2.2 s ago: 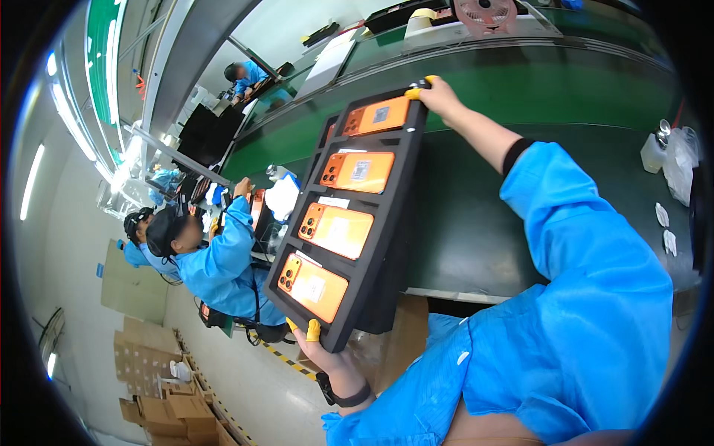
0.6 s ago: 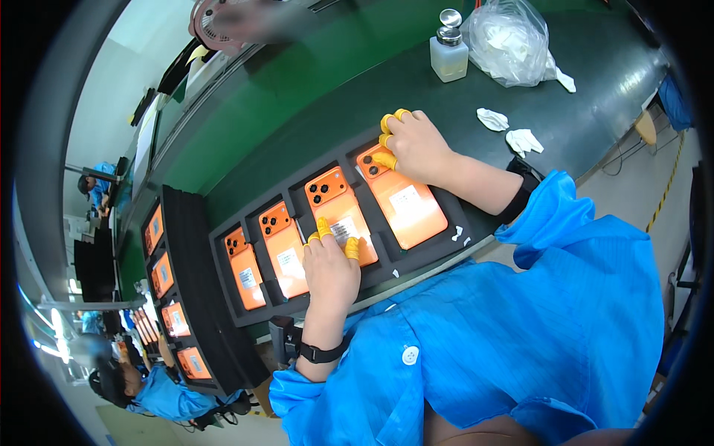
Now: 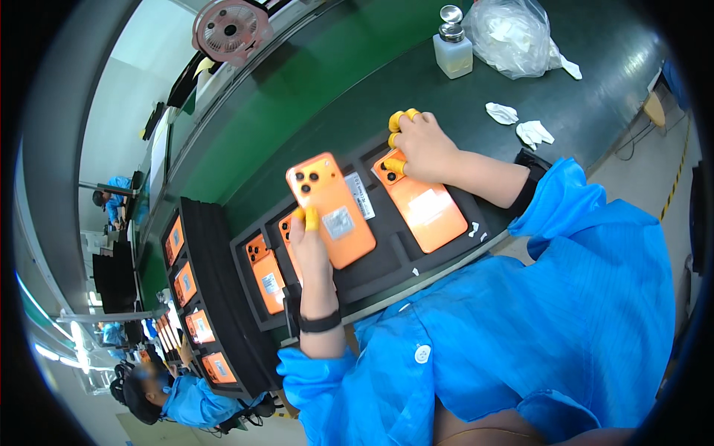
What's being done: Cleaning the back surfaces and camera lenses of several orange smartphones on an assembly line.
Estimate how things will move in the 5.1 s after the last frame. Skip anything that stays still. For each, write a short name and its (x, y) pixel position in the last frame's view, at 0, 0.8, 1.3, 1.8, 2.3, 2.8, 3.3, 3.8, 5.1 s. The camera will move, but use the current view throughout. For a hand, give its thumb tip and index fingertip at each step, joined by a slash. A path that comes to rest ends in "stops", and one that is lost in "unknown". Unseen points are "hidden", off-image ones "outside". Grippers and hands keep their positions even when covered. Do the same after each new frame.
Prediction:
orange smartphone: (421, 202) (400, 165) (400, 166) (402, 167) (406, 164) (405, 165) (391, 165) stops
orange smartphone: (331, 210) (342, 199) stops
orange smartphone: (291, 243) (301, 250) (279, 233) (288, 228) stops
orange smartphone: (267, 274) (267, 274) (267, 274) (263, 261) (254, 241) (252, 240) (256, 255) stops
crumpled white wipes: (520, 124) (520, 124) (520, 124) (520, 124) (520, 124) (520, 124) (520, 124) (520, 124) (445, 99)
left hand: (311, 206)/(316, 202) (329, 253)/(296, 262) (299, 234)/(268, 244) (284, 275)/(256, 283) (267, 247)/(237, 254) (283, 238)/(257, 237) (352, 240)/(318, 218) (417, 282)/(408, 257) (415, 270)/(408, 257)
right hand: (396, 160)/(400, 145) (391, 127)/(402, 102) (394, 132)/(400, 113) (398, 132)/(404, 113) (404, 123)/(411, 110) (404, 120)/(404, 114) (411, 170)/(404, 144) (419, 227)/(409, 225) (462, 107)/(457, 94)

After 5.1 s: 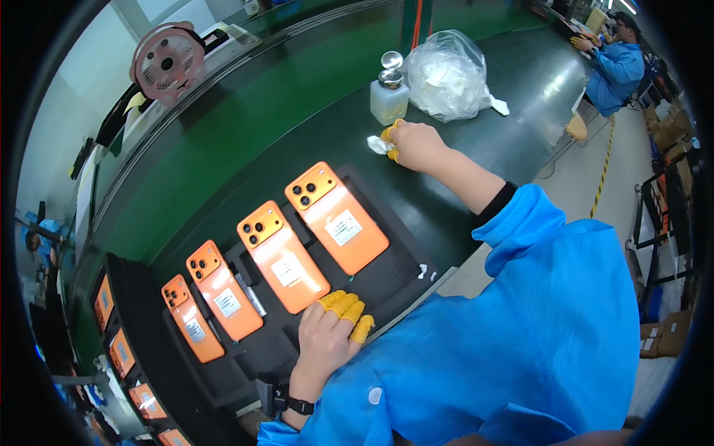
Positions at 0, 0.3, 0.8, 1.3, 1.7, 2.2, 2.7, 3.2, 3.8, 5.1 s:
crumpled white wipes: (382, 145) (396, 146) stops
clear protective film: hidden hidden hidden hidden hidden (341, 222) (267, 192) (256, 384) (287, 352) (346, 287)
clear protective film: hidden hidden hidden hidden hidden hidden hidden (283, 267) (290, 256) (502, 209)
left hand: (367, 321)/(358, 308) (378, 308)/(369, 289) (345, 297)/(334, 284) (386, 317)/(379, 300) (385, 317)/(375, 300) (388, 311)/(365, 278) (365, 312)/(335, 272) (227, 355)/(242, 338) (308, 329)/(289, 306) (327, 262)/(346, 247)
right hand: (398, 152)/(393, 140) (341, 183)/(343, 150) (358, 274)/(349, 259) (356, 267)/(355, 262) (361, 268)/(351, 259) (346, 244)/(350, 241) (312, 257)/(286, 249) (306, 311)/(292, 300) (305, 299)/(299, 295) (456, 267)/(438, 214)

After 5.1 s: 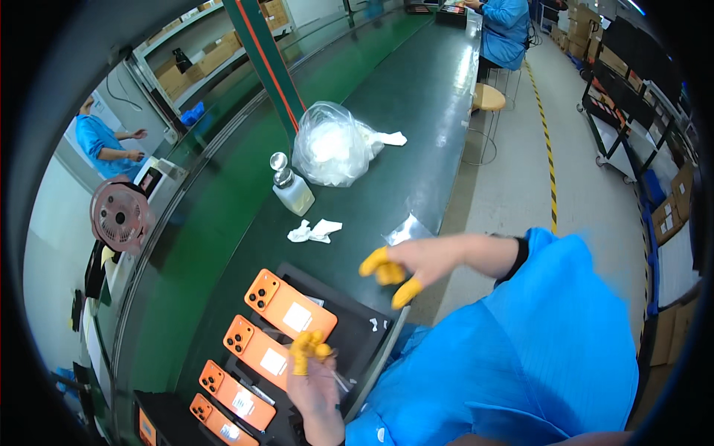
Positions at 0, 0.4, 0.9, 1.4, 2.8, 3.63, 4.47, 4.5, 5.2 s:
clear protective film: (318, 362) (343, 331) (412, 238) (412, 246) hidden hidden hidden hidden hidden
clear protective film: hidden hidden hidden hidden (237, 402) (397, 237) (378, 292) stops
left hand: (292, 350)/(303, 332) (305, 330)/(330, 304) (353, 376)/(328, 361) (359, 385)/(338, 376) (307, 412)/(278, 409) (293, 422)/(263, 419) outside outside outside
right hand: (398, 311)/(366, 273) (357, 319)/(352, 316) (413, 226)/(408, 206) (363, 231)/(356, 213) (232, 385)/(234, 388) (434, 268)/(423, 260) (257, 443)/(251, 442) (258, 442)/(252, 441) (248, 443)/(245, 439)

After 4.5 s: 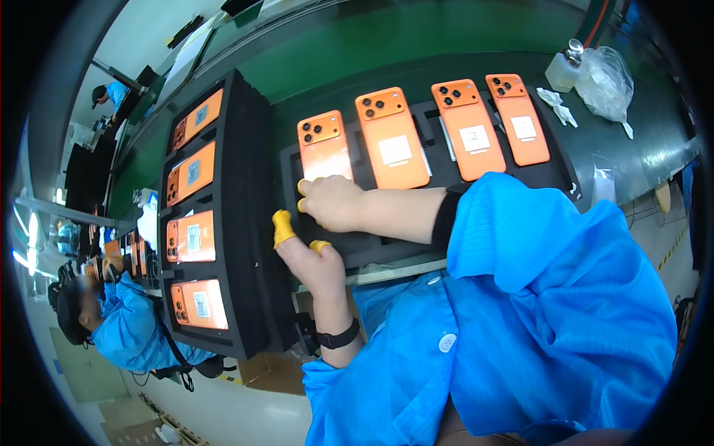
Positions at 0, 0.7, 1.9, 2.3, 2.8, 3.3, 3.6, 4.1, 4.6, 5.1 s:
orange smartphone: (518, 119) (518, 119) (518, 119) (518, 119) (518, 119) (508, 123) (508, 121) (506, 118) (498, 119) (505, 118)
orange smartphone: (469, 129) (469, 129) (469, 129) (469, 129) (469, 129) (465, 129) (461, 129) (456, 126) (442, 130) (446, 130)
clear protective film: (326, 161) (327, 171) (611, 176) (611, 168) stops
left hand: (317, 245)/(283, 217) (329, 230)/(300, 212) (397, 202)/(373, 176) (403, 213)/(386, 195) (471, 181)/(446, 146) (481, 186)/(452, 167) (478, 190)/(450, 178) (469, 188)/(437, 153) (458, 195)/(438, 161) (460, 198)/(443, 161)
right hand: (320, 214)/(311, 209) (310, 207)/(309, 200) (595, 236)/(589, 220) (600, 245)/(600, 219) (568, 158)/(570, 130) (517, 166)/(533, 136) (513, 165)/(530, 135) (506, 177)/(515, 133) (502, 182)/(504, 145) (509, 180)/(510, 135)

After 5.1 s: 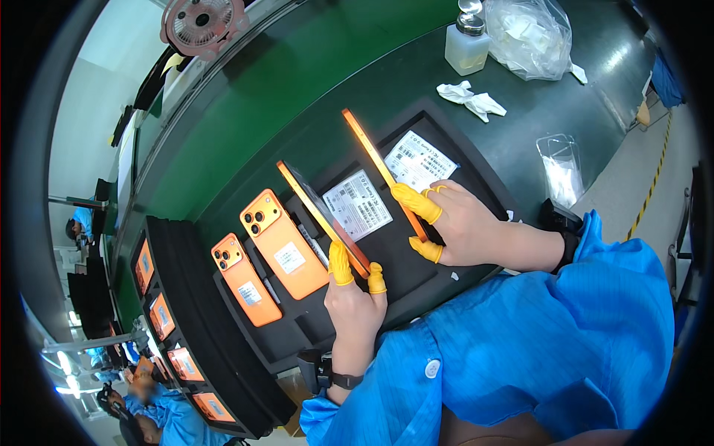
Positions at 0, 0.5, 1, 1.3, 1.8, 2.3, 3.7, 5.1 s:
orange smartphone: (385, 175) (409, 160) (406, 152) (403, 147) (406, 141) (400, 158) (424, 134) (418, 157)
orange smartphone: (324, 220) (352, 200) (348, 194) (323, 192) (325, 193) (345, 204) (352, 190) (327, 230)
left hand: (375, 268)/(339, 245) (380, 256)/(353, 226) (333, 209)/(333, 212) (290, 192)/(310, 199) (288, 190)/(310, 199) (337, 217)/(317, 223) (383, 246)/(352, 231) (339, 245)/(294, 225)
right hand: (419, 238)/(398, 194) (439, 197)/(450, 172) (421, 167)/(433, 150) (407, 125)/(411, 144) (415, 118)/(414, 138) (433, 169)/(441, 139) (458, 197)/(448, 149) (440, 173)/(444, 127)

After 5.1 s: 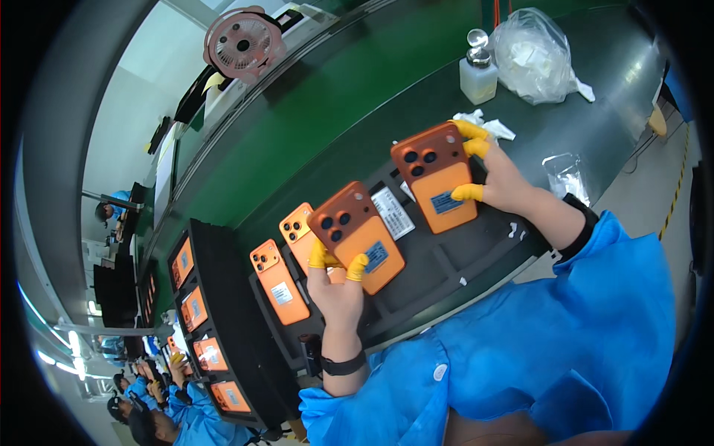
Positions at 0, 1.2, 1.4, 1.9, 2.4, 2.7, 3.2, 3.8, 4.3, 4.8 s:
orange smartphone: (356, 237) (371, 218) stops
orange smartphone: (303, 236) (303, 236) (303, 236) (311, 251) (315, 253) (314, 254) (327, 267) (320, 291) (321, 299) (319, 257)
orange smartphone: (279, 282) (279, 282) (279, 282) (278, 278) (280, 281) (277, 284) (266, 308) (268, 321) (270, 321) (276, 283)
left hand: (365, 252)/(328, 233) (360, 222)/(332, 222) (323, 252)/(301, 254) (276, 282)/(267, 286) (282, 281)/(267, 276) (280, 282)/(270, 275) (280, 309)/(264, 305) (289, 324)/(270, 315) (294, 326)/(273, 314) (277, 286)/(260, 280)
right hand: (454, 193)/(457, 153) (448, 165)/(437, 117) (444, 162)/(431, 116) (333, 264)/(336, 239) (336, 256)/(341, 222) (331, 256)/(334, 222) (341, 269)/(334, 231) (358, 292)/(343, 268) (361, 299)/(345, 276) (334, 252)/(340, 230)

